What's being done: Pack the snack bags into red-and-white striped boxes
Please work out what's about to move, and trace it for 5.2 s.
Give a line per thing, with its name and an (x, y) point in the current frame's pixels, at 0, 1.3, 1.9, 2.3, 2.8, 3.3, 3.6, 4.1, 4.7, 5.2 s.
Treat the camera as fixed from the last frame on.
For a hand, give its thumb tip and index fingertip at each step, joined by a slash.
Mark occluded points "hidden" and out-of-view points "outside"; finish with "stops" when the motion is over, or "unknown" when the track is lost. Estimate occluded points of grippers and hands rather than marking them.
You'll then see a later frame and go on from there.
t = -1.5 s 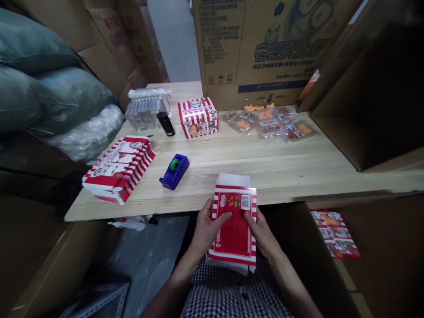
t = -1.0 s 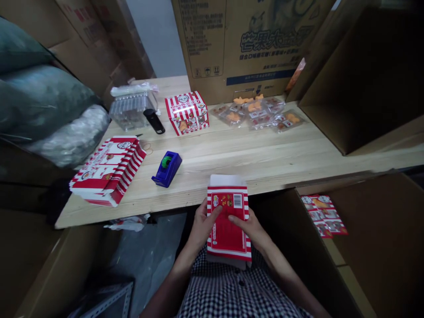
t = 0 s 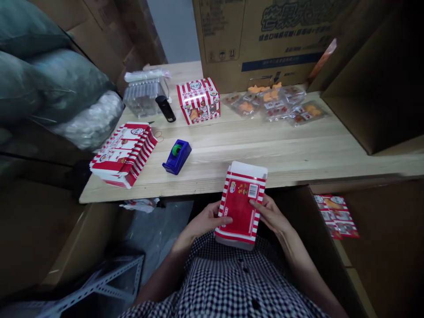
red-and-white striped box: (241, 206) (234, 217) (236, 222) (236, 221) (235, 226) (238, 225) (239, 223) (239, 226) (244, 222) (248, 215)
left hand: (233, 216)/(236, 199) (213, 186)/(217, 184) (222, 185)/(218, 179) (225, 182)/(226, 175) (226, 192)/(231, 188) (232, 193)/(237, 187) (233, 188)/(237, 186) (231, 191)/(239, 191) (187, 167)/(181, 158) (166, 158)/(168, 163)
right hand: (250, 200)/(245, 193) (251, 191)/(249, 179) (250, 185)/(249, 181) unknown

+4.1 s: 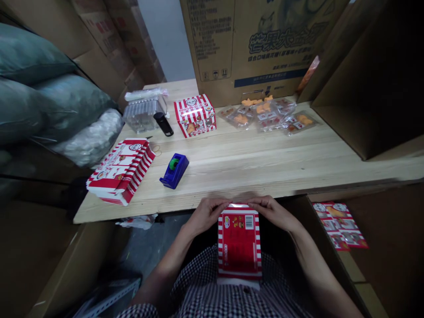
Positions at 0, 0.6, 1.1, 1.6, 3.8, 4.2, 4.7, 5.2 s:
red-and-white striped box: (239, 243) (245, 238) (248, 230) hidden (207, 179) (200, 184) (207, 187) (221, 189)
clear snack bag: (266, 115) (266, 115) (266, 115) (266, 115) hidden (220, 145) (124, 203) (165, 207)
left hand: (229, 205)/(237, 205) (184, 182)/(178, 173) (163, 174)/(165, 178) (162, 187)/(164, 189) (199, 159)/(198, 150) (198, 156)/(189, 145) (122, 214)/(118, 211) (158, 214)/(158, 210)
right hand: (249, 205)/(240, 204) (254, 210)/(250, 203) (263, 208)/(260, 200) unknown

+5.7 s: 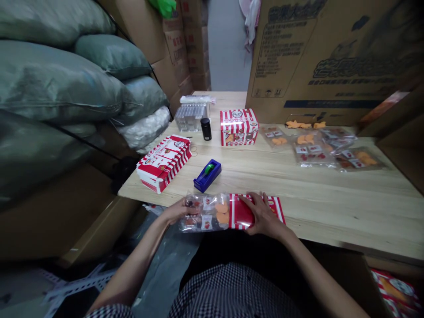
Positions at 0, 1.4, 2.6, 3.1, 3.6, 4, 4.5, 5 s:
red-and-white striped box: (255, 212) (263, 213) (279, 210) (276, 208) (276, 215) (264, 277) (261, 275) (259, 276)
clear snack bag: (205, 213) (228, 202) (276, 205) (274, 200) (275, 200) hidden hidden hidden
left hand: (201, 211)/(200, 208) (216, 197)/(215, 192) (265, 200)/(266, 194) (255, 197)/(260, 184) (256, 190)/(264, 193) (249, 231)/(251, 230) (249, 234)/(257, 232) (249, 234)/(255, 233)
right hand: (249, 228)/(241, 198) (251, 224)/(249, 195) (298, 208)/(294, 204) (291, 205)/(293, 206) (313, 207)/(291, 198) (287, 247)/(279, 250) (281, 245)/(274, 240) (277, 246)/(269, 240)

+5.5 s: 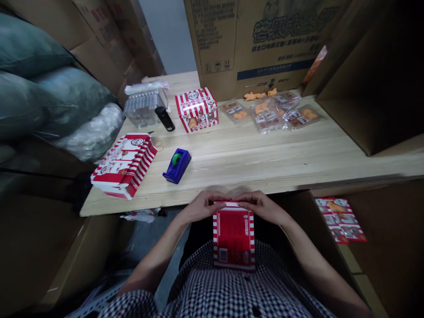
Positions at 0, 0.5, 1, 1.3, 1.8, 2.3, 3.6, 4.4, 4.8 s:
red-and-white striped box: (234, 235) (235, 236) (235, 237) (233, 238) (232, 238) (231, 239) (232, 237) (237, 217) (232, 177)
left hand: (227, 206)/(232, 199) (231, 204)/(234, 202) (226, 209)/(235, 203) (223, 213)/(233, 206) (223, 208)/(229, 206) (215, 213)/(227, 207) (218, 208)/(222, 207) (163, 173)/(165, 177) (166, 182)/(166, 185)
right hand: (239, 204)/(232, 202) (238, 204)/(237, 203) (240, 207)/(233, 206) (237, 210)/(231, 210) (237, 208)/(231, 208) (234, 210)/(228, 210) (239, 210)/(233, 204) (251, 202)/(249, 192) (249, 172)/(252, 160)

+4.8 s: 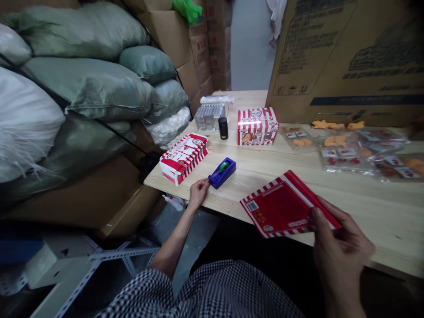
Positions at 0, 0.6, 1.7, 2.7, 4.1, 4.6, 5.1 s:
red-and-white striped box: (286, 208) (271, 197) (266, 200) (273, 203) hidden outside outside
left hand: (210, 183)/(209, 186) (277, 198)/(261, 169) (268, 198)/(250, 169) (271, 202)/(267, 189) unknown
right hand: (313, 212)/(321, 200) (284, 213)/(279, 205) (274, 208)/(276, 192) (287, 209)/(290, 195) unknown

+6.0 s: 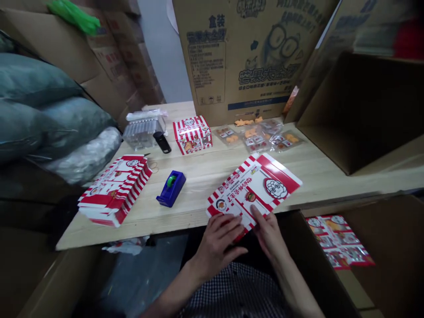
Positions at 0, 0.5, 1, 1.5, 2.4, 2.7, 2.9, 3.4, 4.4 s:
red-and-white striped box: (253, 192) (243, 205) (224, 220) (230, 226) (224, 199) (222, 193) (222, 191) (229, 217) (234, 226)
left hand: (238, 242)/(241, 223) (209, 201)/(192, 177) (203, 201)/(196, 184) (219, 217)/(216, 209) (218, 197)/(210, 181) (235, 219)/(217, 197) (236, 211)/(220, 194) (222, 213)/(217, 198) (225, 228)/(226, 210)
right hand: (252, 207)/(249, 201) (247, 215)/(243, 206) (241, 217)/(241, 192) (240, 222)/(232, 217) (230, 219)/(243, 189) (229, 212)/(244, 188) (227, 214)/(242, 190) (239, 219)/(255, 189) (246, 227)/(243, 213)

